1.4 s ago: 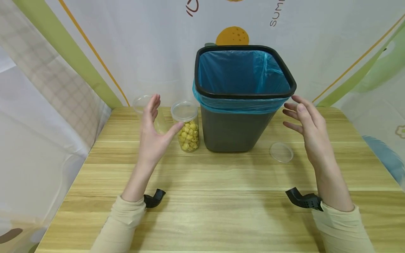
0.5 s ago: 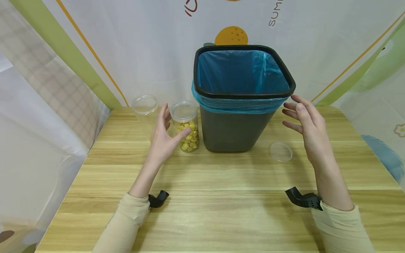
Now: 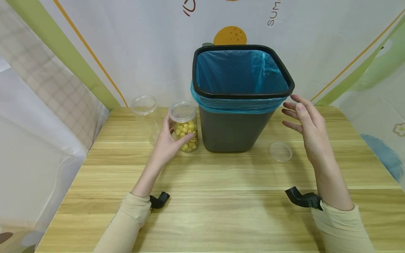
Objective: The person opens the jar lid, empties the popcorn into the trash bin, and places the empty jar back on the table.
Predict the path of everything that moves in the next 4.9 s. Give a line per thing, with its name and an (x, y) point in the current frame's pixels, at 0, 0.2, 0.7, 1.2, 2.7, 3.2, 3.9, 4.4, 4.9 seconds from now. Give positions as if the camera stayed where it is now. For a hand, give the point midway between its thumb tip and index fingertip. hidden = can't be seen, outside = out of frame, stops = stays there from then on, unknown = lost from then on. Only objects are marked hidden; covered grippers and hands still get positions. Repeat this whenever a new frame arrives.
clear plastic jar: (185, 129) (184, 129) (185, 129) (183, 129) (168, 118) (180, 123) (200, 134) (209, 143) (211, 145)
clear round screw lid: (182, 110) (183, 110) (183, 111) (182, 111) (165, 92) (181, 98) (216, 117) (234, 133) (242, 142)
yellow popcorn: (186, 134) (186, 134) (186, 134) (185, 134) (170, 123) (179, 131) (194, 141) (205, 147) (210, 150)
left hand: (179, 121) (180, 122) (181, 123) (180, 123) (166, 111) (177, 116) (199, 133) (212, 141) (217, 146)
right hand: (292, 100) (292, 100) (292, 100) (293, 100) (303, 97) (303, 100) (282, 109) (261, 121) (245, 134)

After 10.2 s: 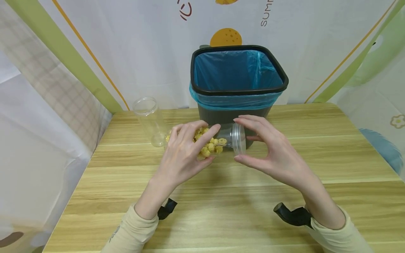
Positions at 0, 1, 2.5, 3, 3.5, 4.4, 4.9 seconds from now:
clear round screw lid: (239, 139) (240, 140) (247, 138) (247, 137) (252, 138) (266, 139) (279, 140)
right hand: (234, 140) (234, 141) (240, 142) (241, 139) (246, 140) (260, 141) (271, 142)

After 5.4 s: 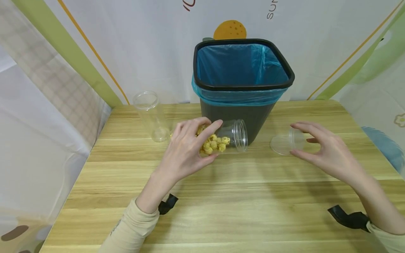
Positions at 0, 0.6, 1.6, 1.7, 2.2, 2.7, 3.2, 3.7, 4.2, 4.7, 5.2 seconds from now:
clear round screw lid: (297, 138) (307, 139) (310, 142) (309, 142) (307, 145) (305, 146) (303, 148) stops
right hand: (288, 139) (298, 139) (300, 141) (300, 142) (298, 144) (296, 147) (294, 146) (296, 134) (299, 121) (304, 107) (301, 91)

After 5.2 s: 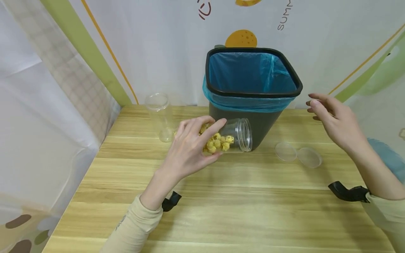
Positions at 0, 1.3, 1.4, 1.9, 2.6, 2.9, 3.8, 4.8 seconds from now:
clear plastic jar: (215, 136) (221, 133) (221, 132) (213, 125) (199, 111) (200, 104) (200, 70) (201, 52)
yellow popcorn: (217, 141) (222, 139) (222, 137) (215, 131) (201, 118) (202, 111) (203, 79) (207, 61)
left hand: (220, 137) (227, 135) (226, 134) (221, 126) (208, 113) (208, 104) (210, 72) (212, 52)
right hand: (308, 100) (299, 72) (297, 70) (291, 69) (286, 78) stops

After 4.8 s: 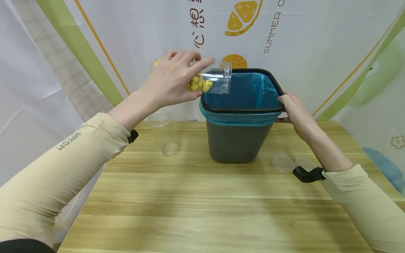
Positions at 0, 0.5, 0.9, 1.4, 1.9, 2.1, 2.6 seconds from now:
clear plastic jar: (194, 76) (200, 71) (202, 69) (204, 65) (207, 61) (207, 59) hidden
yellow popcorn: (199, 83) (214, 80) (215, 80) (216, 77) (225, 79) (228, 80) hidden
left hand: (203, 76) (210, 75) (211, 74) (213, 71) (215, 70) (216, 66) unknown

